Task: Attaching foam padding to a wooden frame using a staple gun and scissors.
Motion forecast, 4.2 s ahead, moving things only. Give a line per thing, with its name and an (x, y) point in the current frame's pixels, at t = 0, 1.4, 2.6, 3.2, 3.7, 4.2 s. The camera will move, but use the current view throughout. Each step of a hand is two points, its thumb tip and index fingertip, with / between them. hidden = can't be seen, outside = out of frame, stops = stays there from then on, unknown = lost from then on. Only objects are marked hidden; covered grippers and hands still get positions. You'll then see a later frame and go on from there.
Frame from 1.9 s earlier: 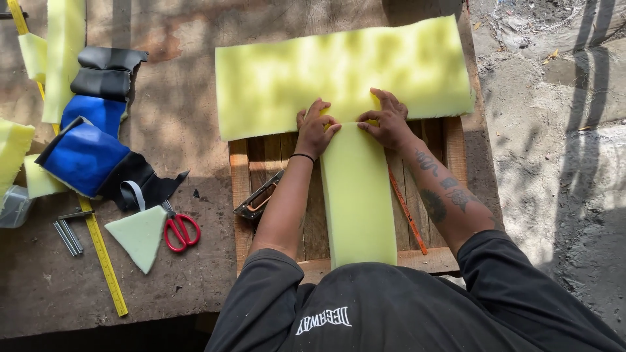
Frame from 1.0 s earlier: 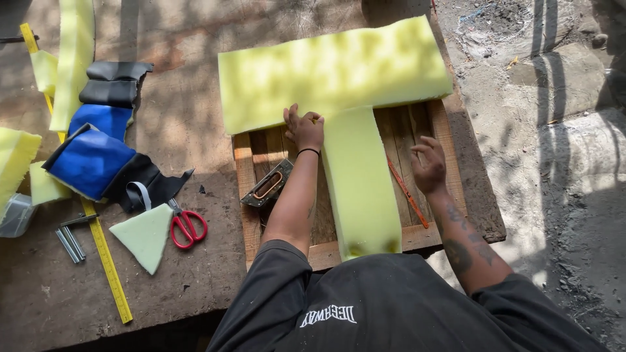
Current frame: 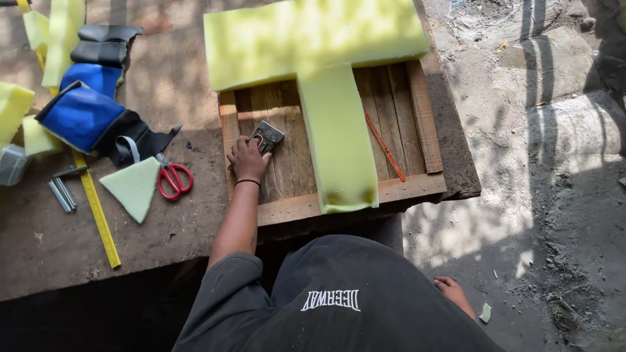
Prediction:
metal staple gun: (262, 140) (171, 235) stops
long yellow foam strip: (12, 110) outside (228, 107) (337, 94) (351, 87) (512, 79)
yellow foam strip with ragged edge: hidden outside (140, 105) (275, 103) (296, 91) (83, 130)
left hand: (271, 154)/(258, 143) outside (139, 159)/(151, 137) (260, 162)/(261, 146) (308, 136)/(301, 135) (134, 185)/(131, 185)
right hand: (435, 280)/(433, 279) (333, 290)/(341, 289) (223, 175)/(243, 145) (359, 146)/(369, 124) (378, 138)/(383, 114) (533, 110)/(544, 99)

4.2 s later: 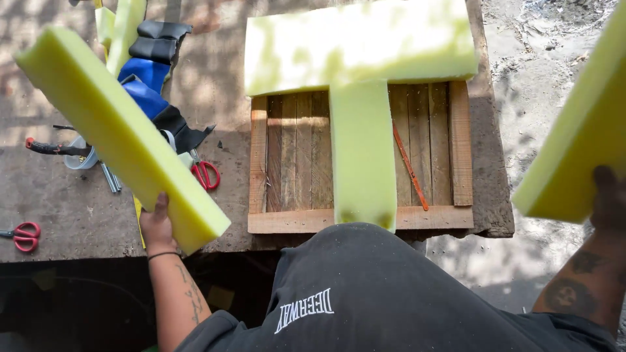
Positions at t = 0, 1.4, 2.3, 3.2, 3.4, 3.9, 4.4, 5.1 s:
long yellow foam strip: (582, 122) (467, 179) (470, 178) (475, 175) (469, 171) (467, 173) (468, 171) (484, 180)
yellow foam strip with ragged edge: (124, 139) (221, 176) (230, 177) stops
orange hacksaw blade: (409, 166) (409, 166) (409, 166) (409, 166) (409, 166) (409, 166) (413, 161) (501, 191)
left hand: (163, 193)/(162, 188) (228, 203)/(225, 203) (273, 273)/(259, 272) (317, 282)/(304, 276) (318, 275)/(307, 269) (431, 214)/(428, 200) (421, 186)/(416, 180) (490, 244)/(469, 242)
right hand: (601, 164)/(619, 152) (475, 213)/(492, 192) (478, 207)/(492, 181) (483, 197)/(498, 177) (479, 193)/(491, 178) (478, 194)/(489, 179) (481, 192)/(488, 177) (480, 239)/(477, 230)

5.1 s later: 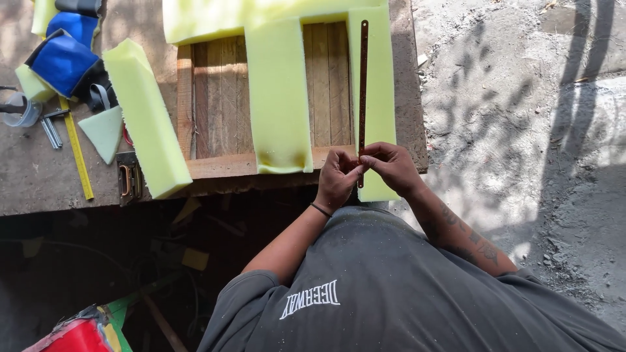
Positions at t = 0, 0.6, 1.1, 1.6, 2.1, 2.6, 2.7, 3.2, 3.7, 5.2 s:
long yellow foam strip: (375, 104) (375, 104) (372, 103) (373, 106) (372, 104) (372, 102) (372, 102) (370, 102) (367, 94) (348, 91)
orange hacksaw blade: (363, 103) (362, 165) (344, 170) (375, 169) (365, 169) (382, 166) (393, 166) (387, 168) (427, 171) (237, 114)
left hand: (368, 161)/(352, 162) (357, 199)/(351, 194) (376, 187)/(366, 158) (372, 184)/(367, 154) (374, 186)/(367, 153) (372, 186)/(367, 153) (372, 187)/(367, 153) (371, 189)/(366, 153) (370, 188)/(366, 153) (186, 216)/(183, 212)
right hand: (361, 158)/(360, 151) (405, 165)/(402, 164) (388, 169)/(385, 169) (421, 166)/(416, 167) (411, 166)/(407, 166) (429, 163)/(425, 163) (442, 163)/(439, 163) (433, 162)/(429, 162) (477, 168)/(473, 167) (224, 141)/(239, 134)

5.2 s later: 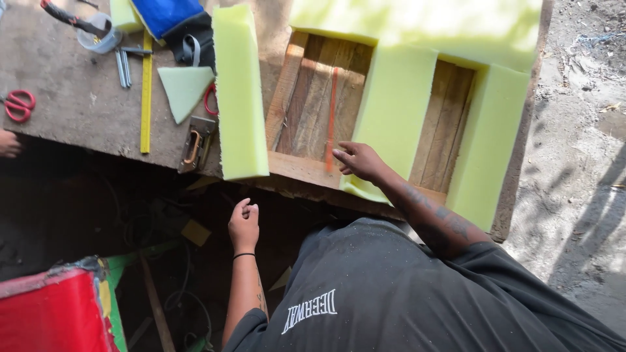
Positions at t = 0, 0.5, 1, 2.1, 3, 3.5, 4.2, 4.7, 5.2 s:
metal staple gun: (197, 145) (198, 138) (193, 136) (444, 220) (448, 227) (464, 222) (462, 233) (406, 252) (404, 241)
long yellow foam strip: (486, 147) (486, 147) (481, 151) (497, 151) (505, 154) (508, 152) (486, 153) (483, 146) (486, 147)
left hand: (253, 206)/(248, 200) (216, 148)/(199, 143) (203, 142)/(198, 146) (446, 237)/(436, 232) (447, 244)/(442, 235) (466, 237)/(451, 233) (470, 253)/(456, 247) (418, 269)/(404, 268) (414, 256)/(407, 258)
right hand: (333, 149)/(340, 144) (444, 231)/(481, 193) (457, 229)/(483, 191) (469, 226)/(490, 185) (513, 196)/(487, 187) (519, 196)/(488, 191) (471, 219)/(474, 189) (468, 218)/(473, 190) (474, 220)/(479, 191)

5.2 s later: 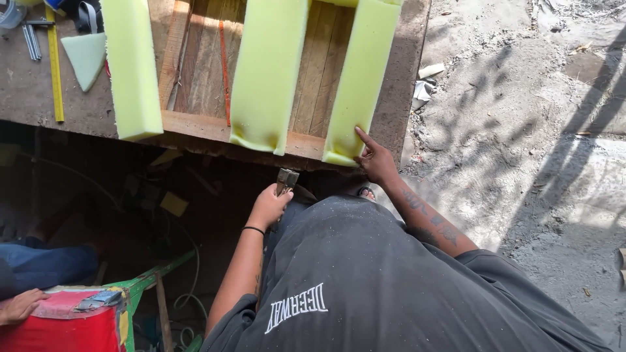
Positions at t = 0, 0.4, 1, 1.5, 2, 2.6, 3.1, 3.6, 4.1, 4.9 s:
metal staple gun: (286, 183) (216, 128) (208, 101) (201, 107) stops
left hand: (292, 195)/(287, 199) (225, 135)/(222, 141) (217, 110)/(211, 106) (231, 151)/(222, 143) (231, 148)/(222, 138) (327, 55)/(326, 46) (374, 30)/(378, 3) (367, 28)/(370, 6) (364, 28)/(365, 19) (266, 41)/(264, 31)
right hand: (358, 159)/(360, 129) (355, 156)/(361, 128) (355, 79)/(385, 56) (353, 41)/(387, 2) (364, 30)/outside (387, 16)/(408, 5) (389, 14)/(405, 11) (377, 14)/(383, 9) (385, 18)/(383, 17) (377, 20)/(382, 21)

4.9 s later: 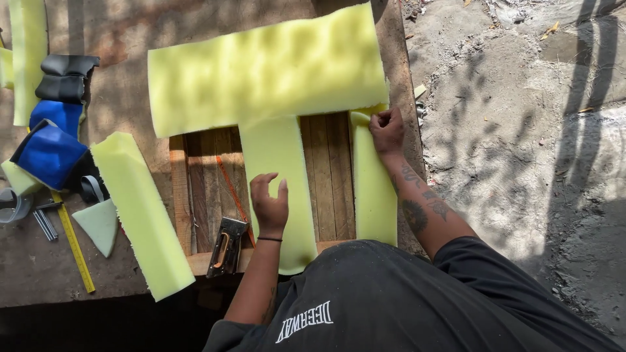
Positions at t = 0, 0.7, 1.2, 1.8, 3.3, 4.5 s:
metal staple gun: (227, 247) (228, 237) (306, 147) (377, 108) (317, 125) (263, 176)
left hand: (281, 181)/(277, 173) (241, 240)/(217, 237) (315, 168)/(312, 145) (371, 123)/(361, 123) (322, 141)/(310, 144) (376, 115)/(370, 109)
right hand: (375, 116)/(381, 115) (374, 119)/(381, 117) (378, 118)/(384, 117) (381, 121)/(387, 119) (383, 118)/(383, 112) (390, 102)/(389, 96)

